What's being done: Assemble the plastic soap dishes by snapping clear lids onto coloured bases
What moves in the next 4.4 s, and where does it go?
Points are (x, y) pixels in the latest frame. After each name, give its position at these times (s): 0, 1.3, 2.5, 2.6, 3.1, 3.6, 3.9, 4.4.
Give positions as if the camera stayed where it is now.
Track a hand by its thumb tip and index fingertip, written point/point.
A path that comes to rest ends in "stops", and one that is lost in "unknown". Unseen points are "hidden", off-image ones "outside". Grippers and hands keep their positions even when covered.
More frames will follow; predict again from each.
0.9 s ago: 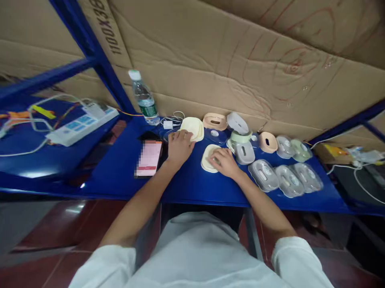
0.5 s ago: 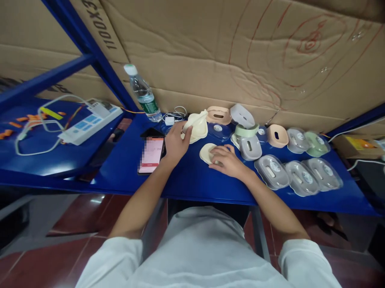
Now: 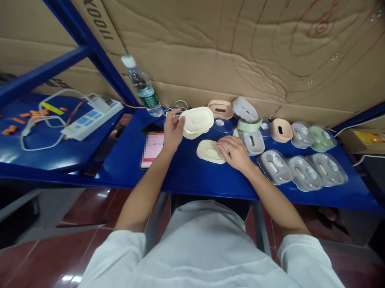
grey slotted soap dish insert: (254, 142) (224, 137) (211, 144) (211, 144) (211, 144) (211, 147) stops
cream soap dish base: (197, 120) (193, 127) stops
left hand: (186, 117)/(182, 111) (213, 161)/(214, 130) (204, 158)/(211, 133) (204, 159)/(210, 133) (208, 160)/(210, 136) (206, 159)/(210, 136) (206, 159)/(210, 136) (207, 160)/(211, 130)
right hand: (220, 146)/(215, 146) (223, 149)/(211, 145) (219, 156)/(203, 152) (219, 156)/(202, 153) (217, 157)/(202, 154) (220, 156)/(219, 136) (228, 154)/(224, 136) (235, 152)/(234, 134)

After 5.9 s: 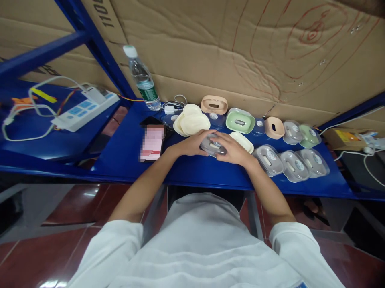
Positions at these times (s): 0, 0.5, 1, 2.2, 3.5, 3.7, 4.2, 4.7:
grey slotted soap dish insert: (213, 146) (212, 144) (218, 139) (331, 167) stops
clear soap dish lid: (214, 144) (213, 143) (219, 136) (331, 166) stops
cream soap dish base: (196, 122) (196, 122) (196, 122) (214, 137) (209, 140) (210, 145) (213, 147) (213, 151)
peach slotted soap dish insert: (274, 127) (274, 127) (274, 127) (274, 127) (278, 117) (275, 111) (215, 139) (212, 143)
left hand: (210, 156)/(216, 130) (211, 156)/(216, 130) (216, 149)/(213, 116) (214, 149)/(219, 140) (209, 154)/(217, 135) (209, 159)/(217, 129) (207, 153)/(209, 118) (208, 155)/(212, 132)
right hand: (217, 156)/(209, 140) (214, 155)/(208, 139) (220, 150)/(219, 129) (318, 170)/(336, 163) (279, 118)/(283, 118) (274, 123)/(276, 122) (221, 147)/(216, 143) (216, 151)/(210, 146)

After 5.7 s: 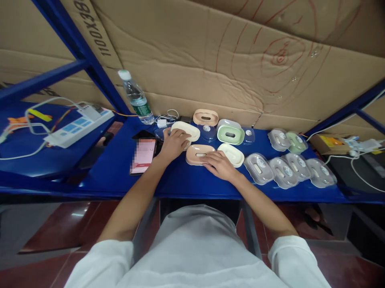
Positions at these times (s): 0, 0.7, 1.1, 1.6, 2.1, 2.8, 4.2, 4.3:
green slotted soap dish insert: (230, 134) (230, 134) (229, 134) (224, 137) (206, 149) (204, 145) (221, 139) (221, 139)
left hand: (188, 140)/(192, 138) (196, 146)/(201, 142) (206, 164)/(211, 150) (200, 163)/(208, 146) (203, 165)/(202, 134) (197, 163)/(200, 135) (190, 166)/(198, 154) (191, 167)/(199, 149)
right hand: (204, 165)/(199, 161) (225, 147)/(223, 147) (233, 140)/(233, 126) (227, 139)/(230, 129) (206, 159)/(205, 152) (207, 152)/(204, 146) unknown

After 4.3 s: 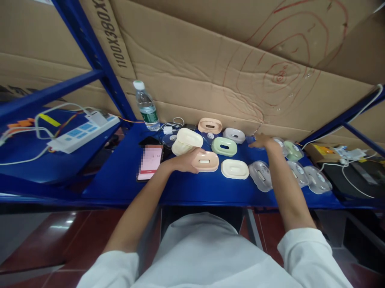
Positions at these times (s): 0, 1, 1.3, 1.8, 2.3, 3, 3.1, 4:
left hand: (197, 173)/(205, 155) (199, 175)/(207, 150) stops

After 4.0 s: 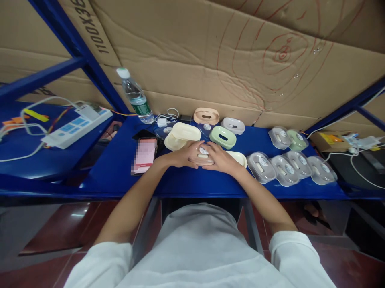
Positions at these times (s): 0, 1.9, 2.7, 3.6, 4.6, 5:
peach slotted soap dish insert: (203, 156) hidden (261, 139) stops
clear soap dish lid: (203, 153) hidden (262, 137) stops
green slotted soap dish insert: (223, 137) (223, 137) (223, 137) (206, 148) (203, 153) (204, 154)
cream soap dish base: (238, 160) (205, 219) (206, 148) (206, 156) (202, 160) (203, 161)
clear soap dish lid: (207, 129) (207, 129) (207, 129) (207, 129) (216, 137) (219, 139)
left hand: (199, 169)/(203, 141) (221, 208)/(229, 213) (203, 155)/(208, 154) (204, 163)/(205, 138) (201, 165)/(205, 146) (202, 163)/(206, 145)

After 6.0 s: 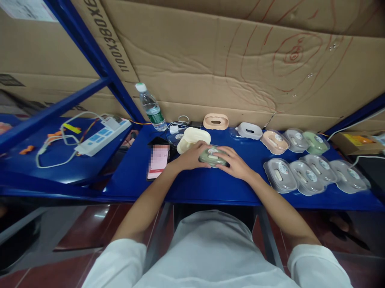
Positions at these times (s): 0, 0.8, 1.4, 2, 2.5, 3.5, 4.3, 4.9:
green slotted soap dish insert: (213, 158) (214, 155) (220, 150) (218, 133) stops
clear soap dish lid: (214, 154) (215, 152) (221, 147) (218, 131) stops
grey slotted soap dish insert: (249, 130) (249, 130) (249, 130) (250, 132) (239, 134) (234, 142) (216, 153) (216, 152)
cream soap dish base: (197, 136) (197, 136) (197, 136) (195, 131) (196, 135) (216, 141) (213, 161) (215, 157)
left hand: (211, 168)/(214, 147) (212, 163)/(214, 146) (209, 156)/(212, 151) (201, 148)/(206, 139) (190, 140)/(194, 138) (202, 148)/(208, 144) (211, 164)/(216, 153) (209, 160)/(212, 156)
right hand: (216, 166)/(211, 155) (218, 164)/(214, 150) (237, 154)/(232, 139) (244, 141)/(247, 131) (236, 140)/(234, 137) (235, 143)/(232, 142) (216, 164)/(210, 158) (228, 143)/(228, 134)

